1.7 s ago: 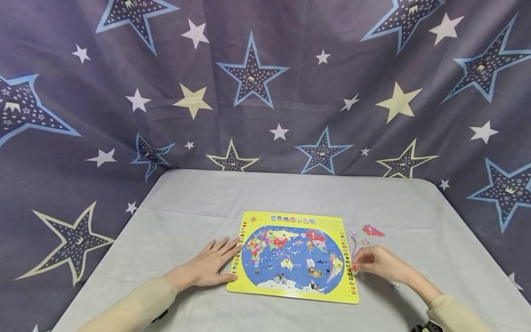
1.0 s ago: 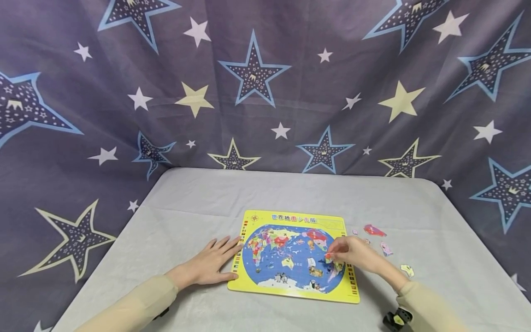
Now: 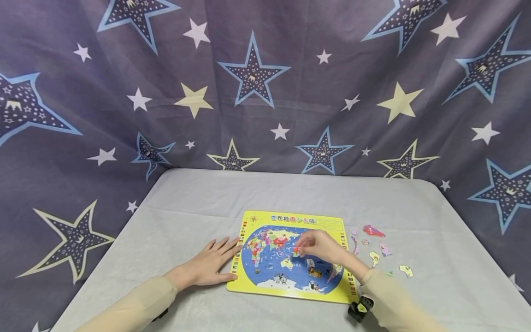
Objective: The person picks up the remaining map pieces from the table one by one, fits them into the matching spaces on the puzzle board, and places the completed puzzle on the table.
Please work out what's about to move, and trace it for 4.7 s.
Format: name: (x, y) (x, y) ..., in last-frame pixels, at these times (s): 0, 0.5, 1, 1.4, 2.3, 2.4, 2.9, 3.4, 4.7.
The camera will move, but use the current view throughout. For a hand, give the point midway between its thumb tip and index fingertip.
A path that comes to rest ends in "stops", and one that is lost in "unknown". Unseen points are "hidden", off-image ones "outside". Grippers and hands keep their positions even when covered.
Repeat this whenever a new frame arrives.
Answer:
small red map piece: (298, 250) (286, 248) (275, 248) (266, 250) (257, 250) stops
right hand: (291, 249) (281, 247) (270, 247) (263, 249) (254, 250) (253, 250) (252, 250) (252, 249) (249, 254)

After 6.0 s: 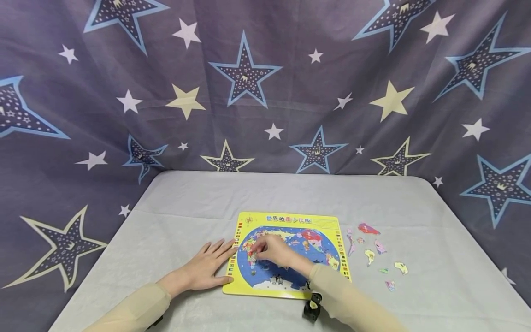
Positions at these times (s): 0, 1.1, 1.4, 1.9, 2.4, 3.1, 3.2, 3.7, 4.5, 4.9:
right hand: (248, 253) (278, 245) (289, 242) (311, 242) (329, 247) (351, 260) (356, 263) (371, 274) (380, 284) (380, 286)

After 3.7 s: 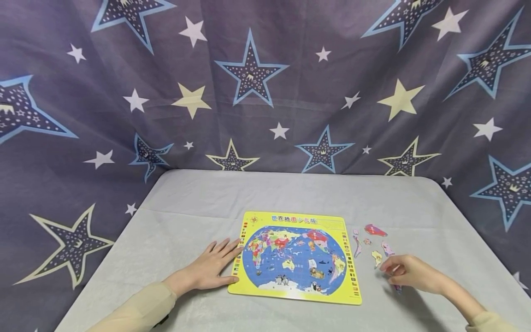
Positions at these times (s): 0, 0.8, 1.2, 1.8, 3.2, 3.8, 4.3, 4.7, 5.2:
pink and purple map piece: (398, 288) (398, 288) (398, 288) (398, 287) (399, 287) (395, 287) (389, 284) (372, 277) (353, 270)
right hand: (378, 276) (388, 286) (388, 288) (388, 289) (388, 289) (385, 286) (380, 284) (366, 277) (345, 269)

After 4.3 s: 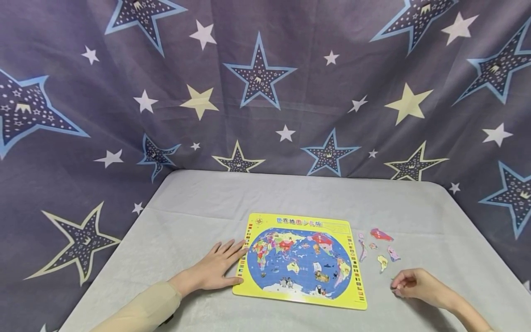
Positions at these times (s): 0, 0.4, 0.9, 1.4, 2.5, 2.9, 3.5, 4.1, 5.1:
pink and purple map piece: (395, 290) (378, 282) (359, 274) (341, 268) (312, 262) (300, 260) (286, 260) (273, 262) (263, 264)
right hand: (386, 289) (371, 282) (350, 273) (334, 266) (305, 259) (293, 258) (279, 259) (268, 260) (258, 263)

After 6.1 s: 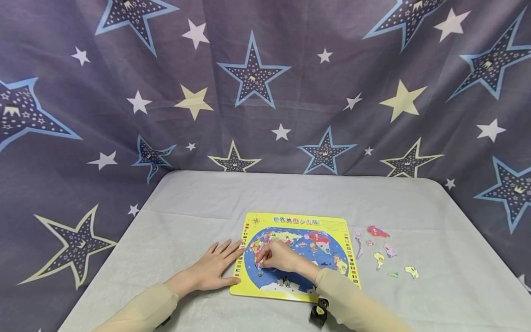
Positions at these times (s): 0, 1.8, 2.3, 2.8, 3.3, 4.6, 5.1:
right hand: (253, 263) (254, 263) (261, 260) (275, 251) (295, 241) (334, 230) (342, 229)

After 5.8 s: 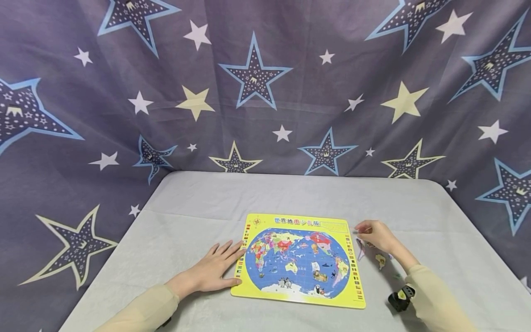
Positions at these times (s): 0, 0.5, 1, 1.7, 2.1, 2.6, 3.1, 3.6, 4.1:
tiny pale pink map piece: (357, 231) (358, 232) (358, 233) (359, 234) (359, 234) (359, 234) (356, 233) (346, 231) (336, 230)
right hand: (350, 232) (351, 233) (352, 234) (352, 233) (352, 233) (352, 234) (349, 232) (338, 230) (329, 229)

